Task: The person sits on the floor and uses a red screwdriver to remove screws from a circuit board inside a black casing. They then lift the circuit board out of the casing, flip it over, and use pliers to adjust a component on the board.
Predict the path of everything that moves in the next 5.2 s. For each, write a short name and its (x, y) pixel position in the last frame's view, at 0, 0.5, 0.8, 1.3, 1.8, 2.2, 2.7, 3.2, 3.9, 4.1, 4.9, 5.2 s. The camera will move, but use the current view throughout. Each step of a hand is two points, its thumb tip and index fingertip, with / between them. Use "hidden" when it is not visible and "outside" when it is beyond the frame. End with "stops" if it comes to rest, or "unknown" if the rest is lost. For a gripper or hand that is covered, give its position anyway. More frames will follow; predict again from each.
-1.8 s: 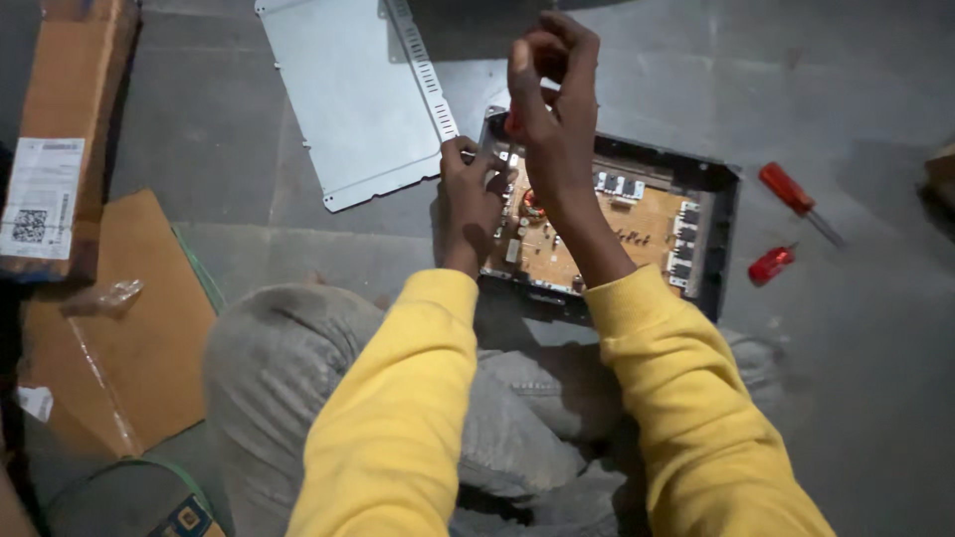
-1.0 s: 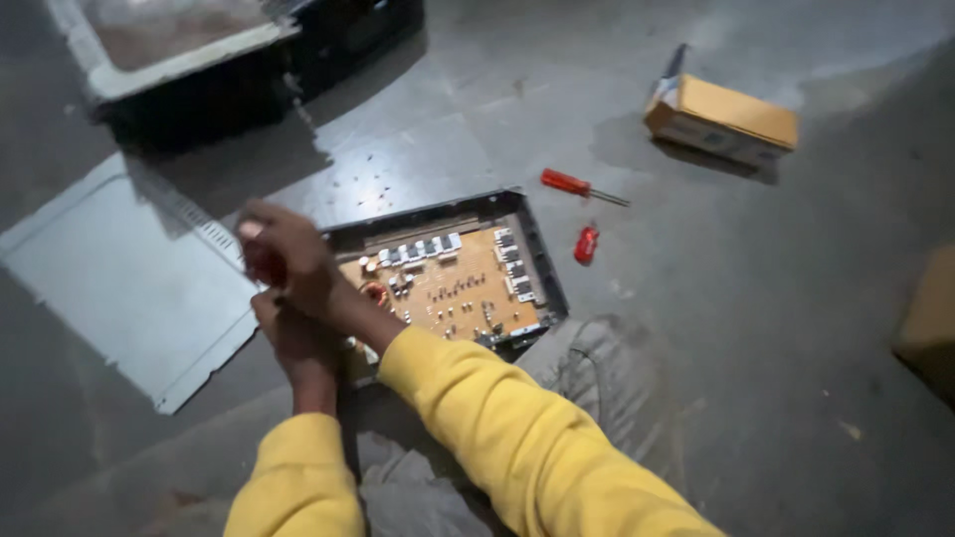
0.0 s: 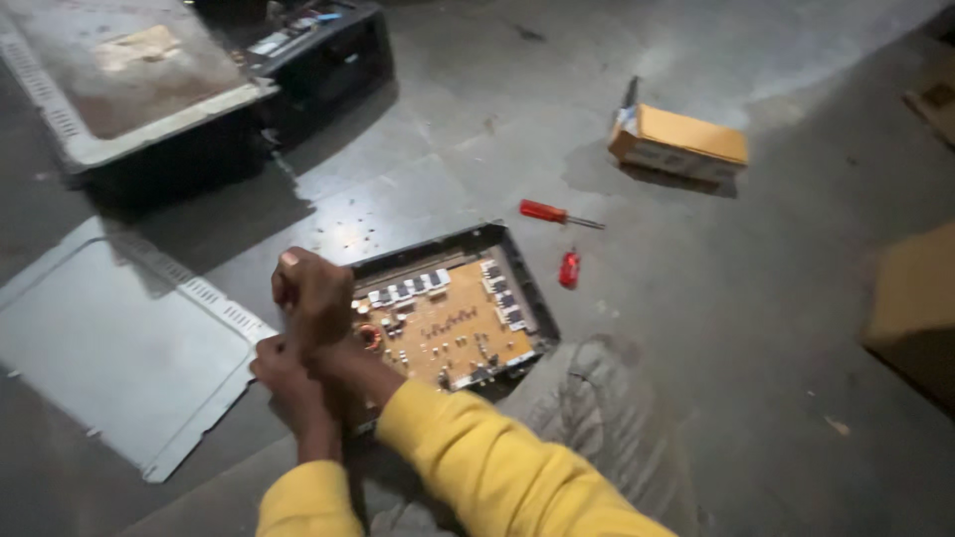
large red-handled screwdriver: (291, 303) (308, 299) (300, 296) (305, 269) (331, 288) (281, 295) (304, 288) (327, 283) (419, 223) (445, 222) (434, 225) (430, 235)
left hand: (326, 335)/(297, 335) (325, 326)/(313, 327) (338, 328)/(322, 323) (341, 324)/(322, 322) (331, 320)/(320, 309) (296, 323)/(285, 306) (287, 343)/(283, 337) (321, 342)/(302, 340) (317, 344)/(305, 348) (318, 350)/(309, 353) stops
right hand: (280, 249)/(281, 286) (306, 257)/(304, 293) (306, 251)/(299, 287) (266, 257)/(278, 241) (316, 309)/(318, 240) (297, 305)/(292, 278) (305, 317)/(303, 285) (312, 322)/(313, 281) (380, 253)/(388, 227) (401, 243)/(415, 219) (397, 251)/(411, 229) (392, 261)/(406, 243)

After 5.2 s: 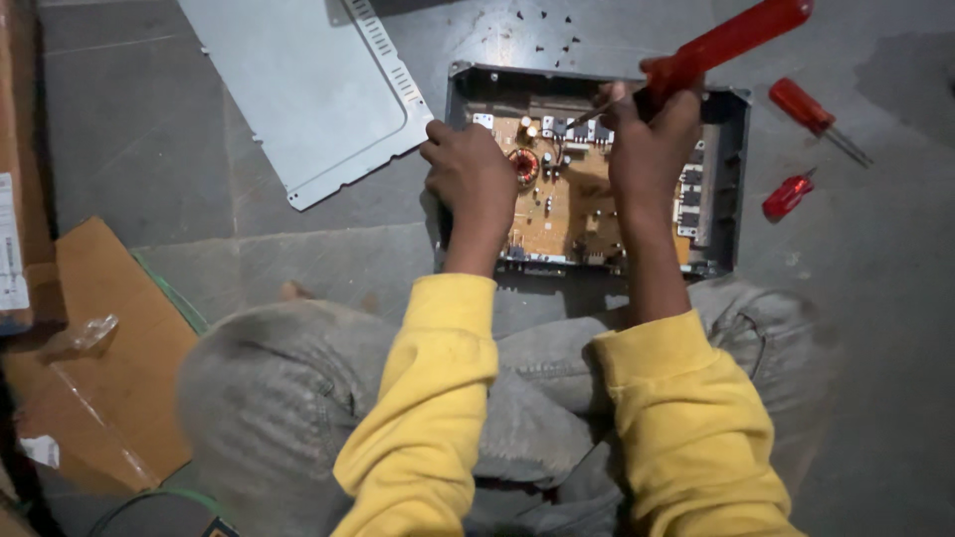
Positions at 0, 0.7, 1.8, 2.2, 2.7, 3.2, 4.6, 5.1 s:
large red-handled screwdriver: (683, 69) (610, 148) (567, 157) (577, 147) (578, 131) (582, 141) (580, 145) (553, 157)
left hand: (483, 154)/(476, 149) (488, 148)/(474, 146) (484, 148)/(476, 144) (482, 151)/(475, 142) (480, 151)/(473, 142) (478, 145)/(469, 141) (539, 12)/(532, 2) (535, 174)/(537, 128)
right hand: (615, 84)/(643, 67) (564, 167)/(588, 161) (543, 183)/(557, 163) (544, 171)/(566, 145) (545, 144)/(581, 117) (558, 143)/(598, 100) (649, 97)/(606, 104) (541, 151)/(554, 120)

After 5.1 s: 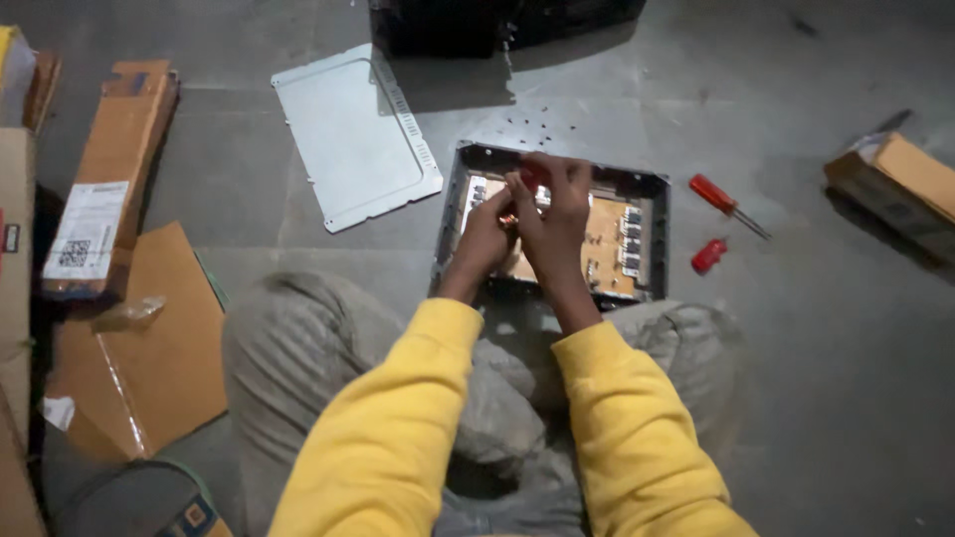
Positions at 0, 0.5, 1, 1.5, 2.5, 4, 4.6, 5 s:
large red-handled screwdriver: (527, 182) (509, 221) (522, 235) (535, 212) (537, 190) (636, 195) (631, 194) (539, 186)
left hand: (520, 218)/(524, 185) (470, 257)/(461, 219) (481, 255)/(457, 246) (521, 232)/(517, 189) (521, 214)/(520, 190) (512, 234)/(519, 218) (486, 143)/(489, 123) (455, 220)/(492, 205)
right hand: (519, 178)/(528, 156) (512, 207)/(507, 178) (541, 226)/(529, 197) (530, 182)/(542, 164) (512, 211)/(536, 179) (605, 201)/(619, 182) (586, 203)/(605, 190) (506, 200)/(524, 187)

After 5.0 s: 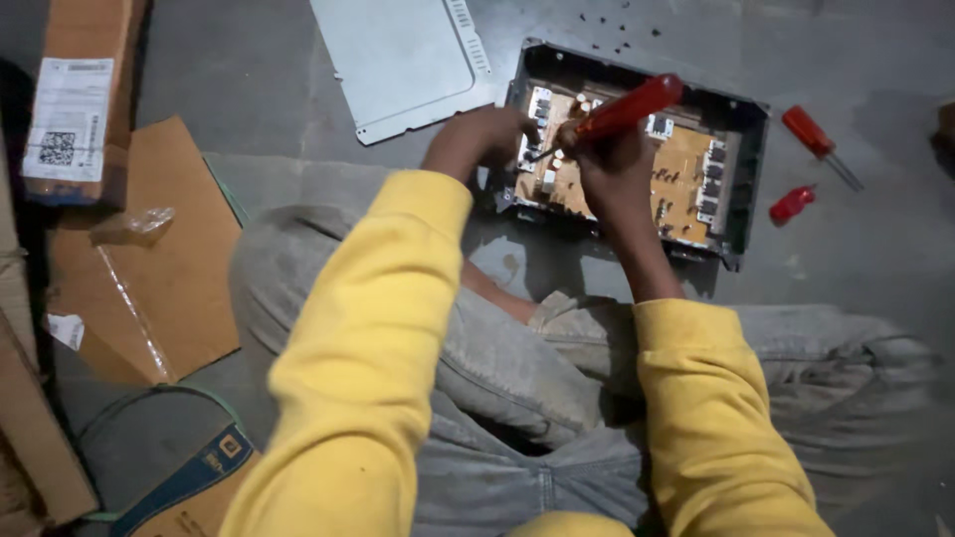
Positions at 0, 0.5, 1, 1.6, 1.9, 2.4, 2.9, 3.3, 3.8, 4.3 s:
large red-handled screwdriver: (609, 119) (574, 116) (576, 116) (586, 89) (580, 99) (581, 93) (577, 97) (566, 93) stops
left hand: (496, 150)/(540, 135) (516, 148)/(533, 139) (529, 127)/(526, 115) (641, 11)/(595, 75) (650, 37)/(597, 86) (624, 56)/(592, 82) (625, 72)/(589, 88) (580, 111)/(597, 71) (582, 118)/(586, 44) (564, 114)/(587, 52)
right hand: (565, 134)/(589, 118) (547, 135)/(567, 115) (543, 136)/(580, 103) (541, 137)/(556, 114) (534, 136)/(550, 119) (532, 144)/(552, 119) (535, 150)/(545, 139) (546, 150)/(554, 133) (547, 143)/(550, 131) (545, 152)/(549, 146)

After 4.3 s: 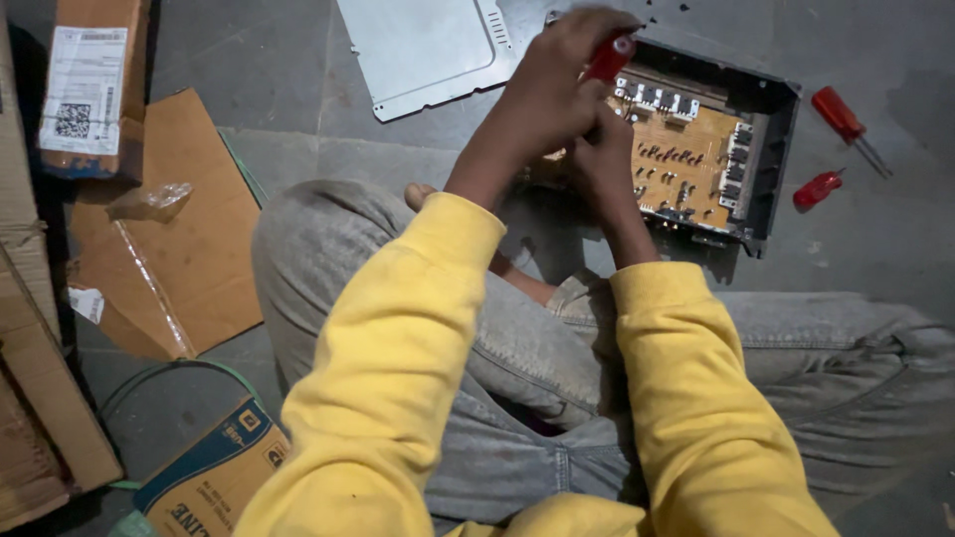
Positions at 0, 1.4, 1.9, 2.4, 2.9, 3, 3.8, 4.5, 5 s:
large red-handled screwdriver: (601, 67) (609, 56) (602, 53) (606, 40) (605, 45) (602, 42) (607, 32) outside outside
left hand: (597, 83)/(627, 15) (614, 73)/(628, 10) (610, 56)/(625, 17) (600, 52)/outside (614, 65)/outside (615, 65)/outside (619, 73)/outside outside outside
right hand: (571, 126)/(576, 120) (556, 135)/(557, 125) (554, 132)/(570, 106) (559, 122)/(573, 84) (547, 151)/(560, 129) (546, 152)/(560, 119) (536, 154)/(556, 106) (544, 152)/(559, 127) (545, 149)/(558, 126)

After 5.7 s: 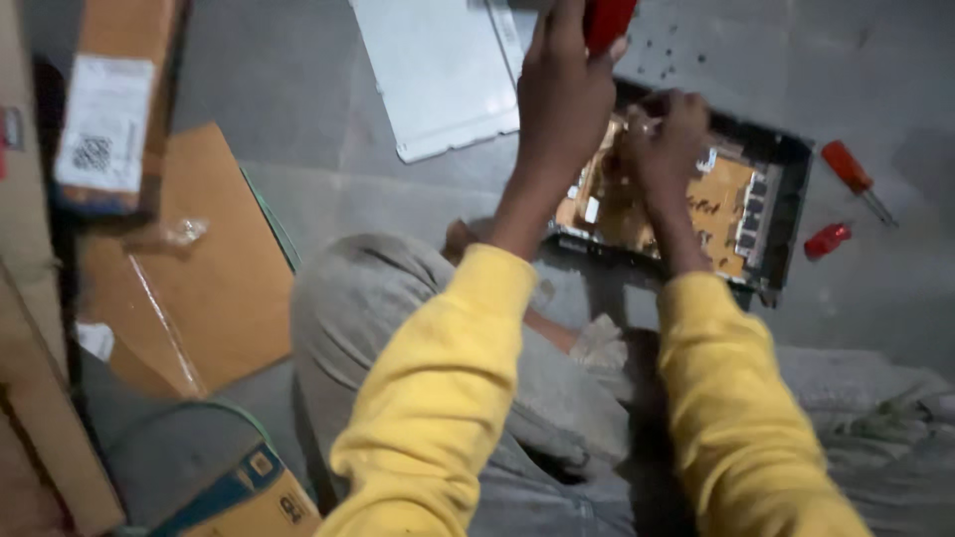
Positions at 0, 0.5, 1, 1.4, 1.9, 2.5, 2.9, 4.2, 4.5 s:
large red-handled screwdriver: (603, 30) (659, 39) (867, 249) (919, 263) (904, 260) (888, 260) (870, 261) (845, 262) (856, 261)
left hand: (621, 43)/outside (664, 62)/(661, 4) (800, 241)/(820, 195) (742, 293)/(793, 263) (745, 293)/(786, 264) (773, 288)/(795, 259) (765, 278)/(793, 255) (779, 273)/(787, 262) (779, 280)/(809, 257)
right hand: (635, 116)/(650, 110) (824, 135)/(842, 116) (941, 225)/(946, 219) outside outside (909, 243)/(945, 236) (882, 247)/(921, 224) outside/(909, 260) outside/(911, 255)

